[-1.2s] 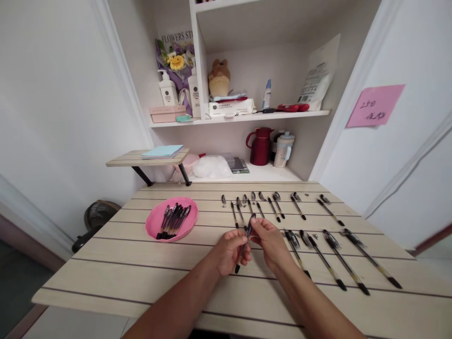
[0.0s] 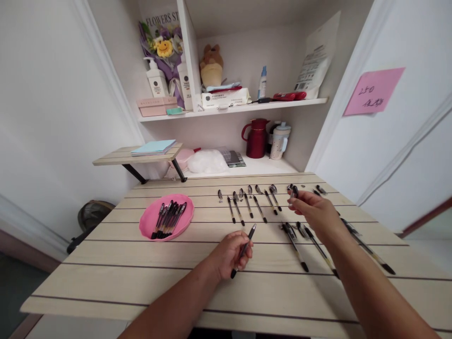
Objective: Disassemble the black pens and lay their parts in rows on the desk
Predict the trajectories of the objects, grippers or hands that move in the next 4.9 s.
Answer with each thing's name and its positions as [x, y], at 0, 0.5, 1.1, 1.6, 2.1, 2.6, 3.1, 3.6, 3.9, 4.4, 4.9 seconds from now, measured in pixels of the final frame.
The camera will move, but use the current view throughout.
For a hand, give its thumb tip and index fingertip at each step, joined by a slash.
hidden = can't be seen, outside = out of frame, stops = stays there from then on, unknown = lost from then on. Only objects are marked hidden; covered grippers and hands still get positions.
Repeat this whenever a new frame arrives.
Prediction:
black pen barrel: [244, 250] [244, 251] [249, 254] [249, 259] [249, 259] [249, 260] [249, 259] [253, 256] [265, 256] [283, 251] [284, 251]
clear and black pen cap: [294, 191] [271, 231] hidden hidden [270, 234] [270, 234] [261, 231] [260, 230] [260, 230] [259, 231] [264, 232]
small silver pen tip: [254, 226] [253, 227] [261, 228] [265, 229] [279, 227] [274, 232] [271, 233] stops
left hand: [248, 241]/[249, 244] [249, 240]/[251, 244] [253, 243]/[255, 249] [256, 243]/[258, 250] [255, 244]/[257, 250] [257, 246]/[258, 252] [256, 246]/[258, 250] [254, 239]/[256, 242] [258, 241]/[263, 240] [259, 242]/[255, 230] [266, 245]/[260, 227]
right hand: [289, 199]/[288, 196] [273, 237]/[273, 236] [266, 224]/[269, 235] [268, 221]/[267, 225] [281, 228]/[281, 232] [277, 232]/[278, 241] [270, 237]/[268, 239] [272, 244]/[277, 259] [270, 271]/[274, 284] [291, 264]/[292, 272] [289, 263]/[294, 270]

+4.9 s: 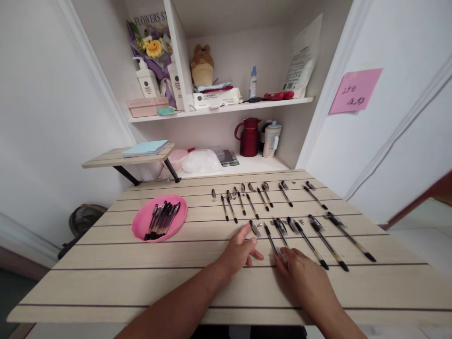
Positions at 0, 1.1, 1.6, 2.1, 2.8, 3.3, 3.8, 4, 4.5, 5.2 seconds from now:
black pen barrel: hidden hidden [169, 211] [224, 254] [227, 258] [224, 259] [225, 260] [225, 260] [228, 265] [228, 269]
clear and black pen cap: hidden hidden [176, 198] [232, 232] [244, 222] [252, 208] [242, 229] stops
left hand: [256, 241]/[252, 224] [162, 217]/[157, 220] [168, 218]/[167, 224] [228, 244]/[231, 248] [231, 245]/[238, 251] [227, 242]/[233, 248] [229, 242]/[235, 250] [228, 242]/[235, 249] [234, 245]/[239, 256] [235, 247]/[240, 257]
right hand: [279, 258]/[283, 264] [253, 279]/[246, 282] [252, 282]/[247, 286] [233, 219]/[229, 225] [249, 214]/[242, 215] [251, 215]/[250, 214] [245, 233]/[244, 235] [245, 231]/[245, 235] [237, 236]/[240, 246] [242, 230]/[239, 235]

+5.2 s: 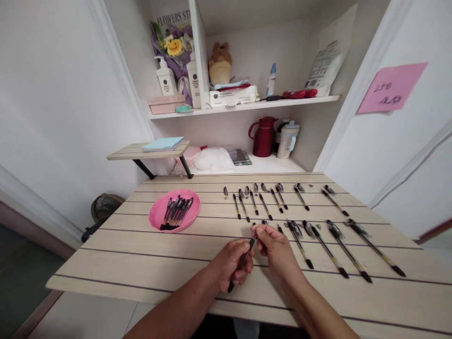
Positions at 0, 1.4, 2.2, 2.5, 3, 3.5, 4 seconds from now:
black pen barrel: [242, 264] [243, 262] [270, 242] [272, 245] [270, 249] stops
small silver pen tip: [255, 235] [261, 237] [263, 239] [264, 240] [264, 240] hidden hidden
left hand: [249, 243]/[254, 254] [247, 240]/[255, 250] [254, 231]/[258, 232] [255, 236]/[254, 234] [256, 241]/[254, 236] [189, 213]/[188, 213] [204, 212]/[202, 214]
right hand: [257, 227]/[253, 233] [263, 242]/[264, 243] [278, 263]/[276, 259] [281, 262]/[281, 265] [274, 262]/[276, 268] [250, 281]/[251, 286] unknown

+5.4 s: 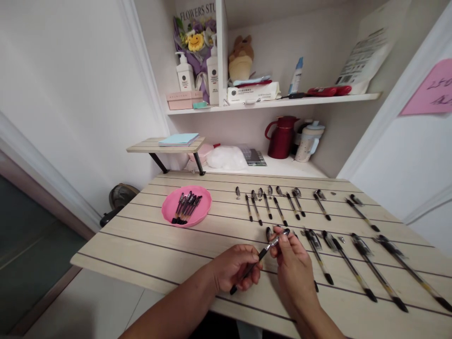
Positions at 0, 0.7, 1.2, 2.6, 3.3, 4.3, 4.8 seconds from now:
black pen barrel: [253, 266] [242, 256] [240, 254] [242, 256] [241, 256] [245, 248] [263, 248]
clear and black pen cap: [281, 235] [284, 214] [258, 225] hidden hidden [262, 231] [262, 231]
small silver pen tip: [269, 246] [250, 228] [247, 227] [250, 230] [253, 221] hidden hidden
left hand: [257, 258]/[260, 267] [246, 236]/[254, 237] [244, 234]/[251, 234] [246, 233]/[252, 240] [246, 234]/[252, 240] [242, 231]/[247, 231] [246, 233]/[248, 230]
right hand: [282, 236]/[275, 230] [282, 215]/[279, 209] [257, 230]/[259, 228] [246, 222]/[249, 230] [258, 220]/[257, 222] [250, 271]/[252, 274] [272, 265]/[270, 263]

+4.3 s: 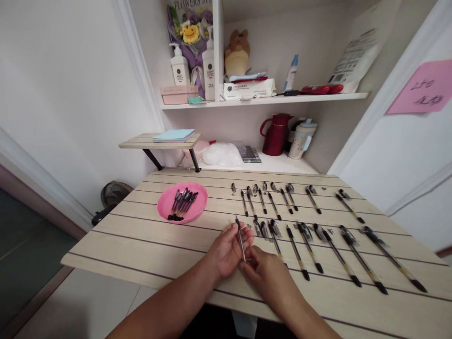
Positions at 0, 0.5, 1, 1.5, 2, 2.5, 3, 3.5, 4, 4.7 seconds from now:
black pen barrel: [242, 242] [260, 242] [257, 243] [261, 248] stops
black pen barrel: hidden hidden hidden hidden hidden hidden hidden hidden [182, 197] [254, 262]
clear and black pen cap: hidden hidden hidden hidden hidden hidden hidden hidden [187, 189] [267, 235]
left hand: [239, 226]/[243, 226] [243, 228]/[244, 225] [245, 227]/[248, 224] [243, 226]/[246, 222] [242, 225]/[246, 222] [242, 223]/[247, 220] [241, 220]/[247, 217] [211, 207]/[211, 201] [186, 202]/[184, 207] [264, 249]/[265, 254]
right hand: [246, 264]/[248, 267] [267, 258]/[265, 256] [264, 257]/[265, 260] [263, 267]/[263, 271] [260, 275]/[259, 279] [261, 275]/[259, 279] [259, 276]/[259, 280] [259, 277]/[259, 281] [260, 278]/[259, 281] [268, 228]/[268, 233]

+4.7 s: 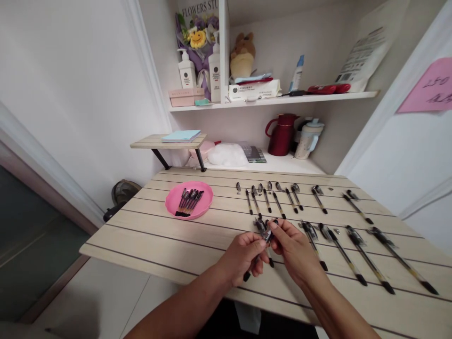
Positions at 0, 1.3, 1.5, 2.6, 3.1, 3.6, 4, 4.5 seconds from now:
black pen barrel: [257, 256] [243, 253] [241, 252] [238, 248] stops
clear and black pen cap: [270, 231] [256, 212] [246, 211] hidden hidden hidden hidden hidden
small silver pen tip: hidden [250, 225] [247, 223] [242, 219] [242, 220] [241, 221] [241, 221] [242, 212]
left hand: [266, 244]/[268, 249] [245, 237]/[251, 242] [242, 236]/[248, 240] [239, 234]/[245, 238] stops
right hand: [271, 224]/[271, 229] [253, 209]/[253, 210] [247, 212]/[247, 210] [239, 208]/[245, 220] [237, 218]/[242, 222] [238, 221]/[243, 224] [236, 218]/[242, 224] [244, 215]/[243, 217]

